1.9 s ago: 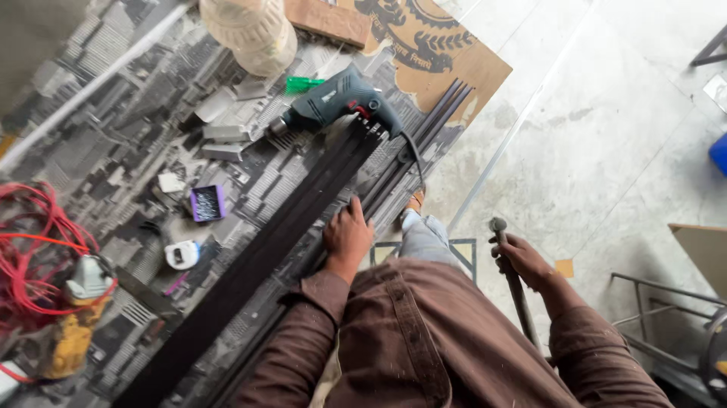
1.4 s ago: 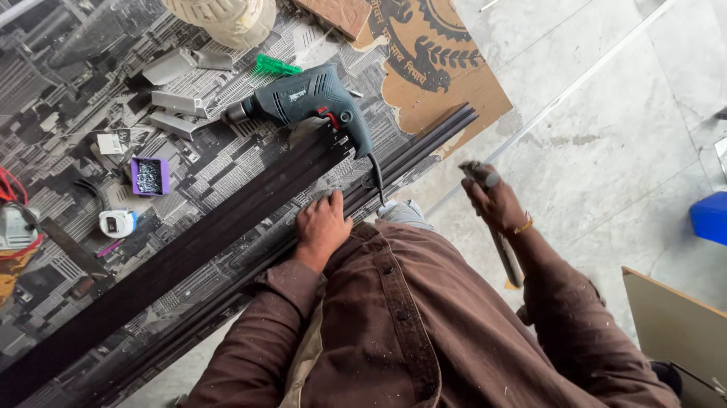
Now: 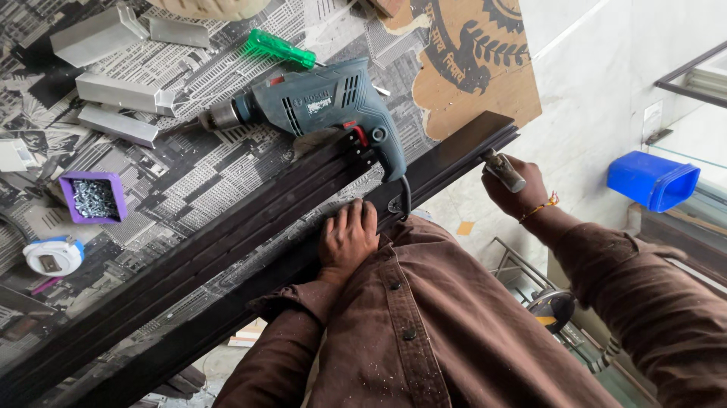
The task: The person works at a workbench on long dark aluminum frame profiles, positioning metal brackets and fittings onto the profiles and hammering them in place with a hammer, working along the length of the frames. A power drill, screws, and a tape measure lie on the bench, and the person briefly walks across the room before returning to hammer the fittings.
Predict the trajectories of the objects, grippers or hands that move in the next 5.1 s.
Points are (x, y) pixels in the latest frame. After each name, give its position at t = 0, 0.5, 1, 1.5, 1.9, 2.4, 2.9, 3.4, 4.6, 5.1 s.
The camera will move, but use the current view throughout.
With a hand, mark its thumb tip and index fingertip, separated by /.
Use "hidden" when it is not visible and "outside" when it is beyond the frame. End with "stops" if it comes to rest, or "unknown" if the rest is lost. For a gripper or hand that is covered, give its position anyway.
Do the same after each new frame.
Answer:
hammer with wooden handle: (512, 190) (510, 204) (514, 207) (519, 186) (526, 199) (532, 178) (540, 190) (538, 200) (507, 209) (514, 208)
longer dark mitred aluminum profile: (199, 334) (195, 338) (195, 340) (194, 344) (190, 346) (195, 344) (195, 346) (195, 345) (194, 334) (192, 335)
right hand: (485, 171)/(490, 172) (481, 169)/(484, 171) (487, 162)/(489, 157) (494, 155)/(497, 162) (494, 153)/(498, 154) (503, 143)/(503, 146) (506, 141)/(510, 144) (501, 154)/(502, 151) (486, 176)/(481, 181) (488, 182)/(489, 177)

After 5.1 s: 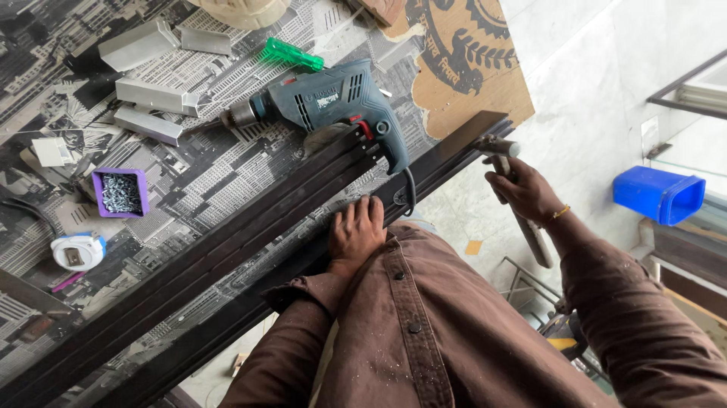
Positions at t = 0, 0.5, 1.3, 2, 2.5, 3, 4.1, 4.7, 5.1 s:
hammer with wooden handle: (517, 202) (512, 199) (528, 187) (519, 197) (530, 181) (524, 186) (537, 183) (534, 193) (518, 183)
right hand: (489, 177)/(490, 174) (484, 177)/(479, 177) (500, 172)/(495, 169) (493, 172)/(486, 175) (496, 163)/(496, 155) (499, 166)/(493, 165) (517, 162)/(509, 163) (511, 171)/(523, 156) (503, 149)/(511, 143)

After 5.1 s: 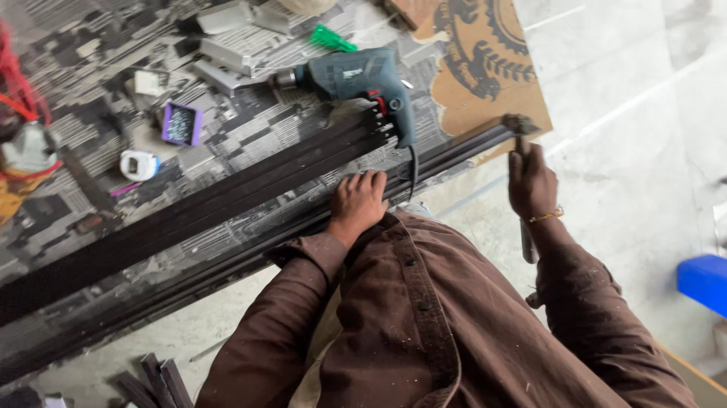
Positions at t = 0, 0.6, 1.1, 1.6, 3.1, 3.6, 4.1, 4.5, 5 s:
hammer with wooden handle: (525, 188) (487, 213) (434, 207) (445, 225) (428, 226) (406, 197) (388, 171) (378, 185) (367, 186)
shorter dark aluminum profile with brackets: (142, 240) (142, 240) (145, 238) (131, 243) (153, 293) (132, 261) (106, 264) (108, 245) (143, 228)
left hand: (384, 198)/(380, 175) (297, 195)/(269, 160) (243, 215)/(224, 176) (210, 238)/(222, 192) (210, 236)/(228, 221) (211, 216)/(234, 208) (210, 205)/(233, 201) (194, 214)/(225, 216) (195, 220)/(212, 211)
right hand: (512, 152)/(522, 149) (469, 199)/(480, 204) (415, 181)/(428, 180) (430, 197)/(443, 210) (408, 203)/(446, 156) (391, 161)/(392, 143) (367, 134)/(369, 134) (363, 138)/(359, 142) (339, 140)/(346, 138)

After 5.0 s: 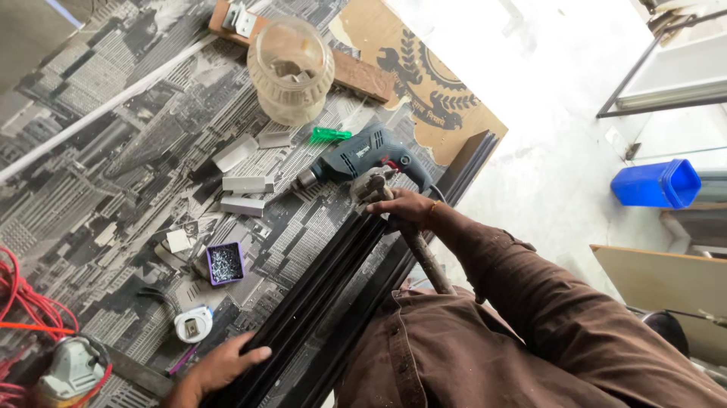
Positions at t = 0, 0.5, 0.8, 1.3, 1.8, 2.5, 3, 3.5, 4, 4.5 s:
hammer with wooden handle: (409, 235) (405, 236) (447, 228) (483, 283) (485, 307) (475, 298) (478, 250) (482, 263) (459, 249) (444, 253)
shorter dark aluminum profile with brackets: (244, 380) (245, 372) (221, 392) (193, 404) (193, 404) outside outside outside outside outside
left hand: (270, 349)/(268, 335) (307, 332)/(287, 284) (298, 317)/(278, 277) (277, 302)/(254, 261) (272, 316)/(226, 280) (264, 357)/(239, 310) outside/(302, 362) outside/(387, 381) (374, 392)/(365, 362) (349, 387)/(347, 353)
right hand: (369, 208)/(368, 206) (359, 208)/(367, 211) (403, 207)/(404, 199) (451, 269)/(432, 240) (473, 312)/(461, 289) (455, 293)/(462, 282) (450, 251)/(457, 223) (458, 273)/(465, 250) (434, 258)/(448, 240) (420, 262)/(427, 245)

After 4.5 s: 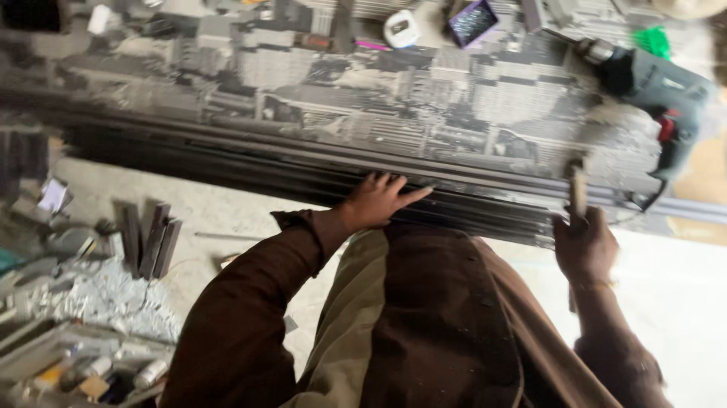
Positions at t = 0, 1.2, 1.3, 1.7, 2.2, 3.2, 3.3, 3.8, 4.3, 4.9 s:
hammer with wooden handle: (577, 236) (520, 166) (521, 167) (580, 251) (515, 282) (535, 276) (537, 276) (529, 276) (521, 279) (517, 281)
shorter dark aluminum profile with brackets: (312, 181) (317, 139) (317, 137) (317, 142) (322, 140) (315, 143) (315, 145) (314, 143) (317, 139) (320, 136)
longer dark mitred aluminum profile: (312, 150) (330, 119) (332, 115) (344, 123) stops
left hand: (392, 210)/(432, 186) (389, 187)/(433, 149) (389, 188)/(432, 149) (394, 182)/(423, 152) (404, 180)/(434, 166) (413, 181)/(445, 180) stops
right hand: (550, 217)/(574, 216) (492, 141)/(506, 142) (497, 140)/(508, 140) (568, 231)/(579, 234) (527, 262)/(528, 262) (529, 237)/(526, 240) (532, 237)/(530, 241) (529, 241)/(524, 245) (524, 240)/(518, 246) (519, 239)/(516, 248)

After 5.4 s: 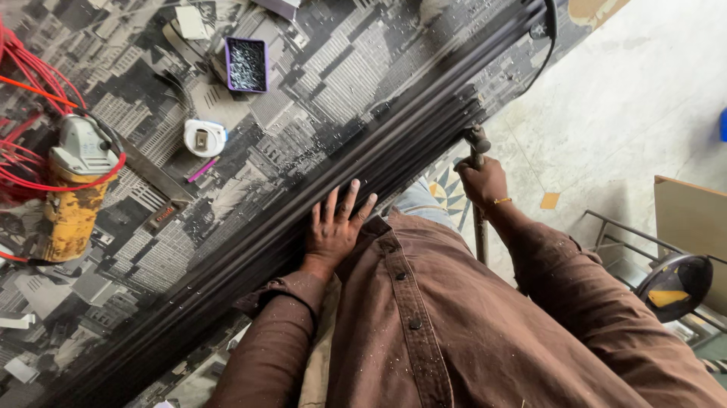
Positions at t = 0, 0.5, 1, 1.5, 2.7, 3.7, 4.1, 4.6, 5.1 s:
hammer with wooden handle: (478, 195) (513, 181) (520, 160) (490, 186) (506, 169) (488, 175) (486, 173) (475, 186) (501, 158)
shorter dark aluminum profile with brackets: (256, 275) (264, 271) (267, 272) (286, 256) (270, 270) (264, 269) (258, 271) (257, 272) (265, 272)
right hand: (462, 166)/(457, 168) (485, 147)/(490, 144) (490, 140)/(490, 128) (466, 143)/(470, 122) (480, 124)/(482, 118) (467, 124)/(472, 115) (461, 134)/(468, 125) (457, 130)/(463, 123) (466, 108)/(472, 95)

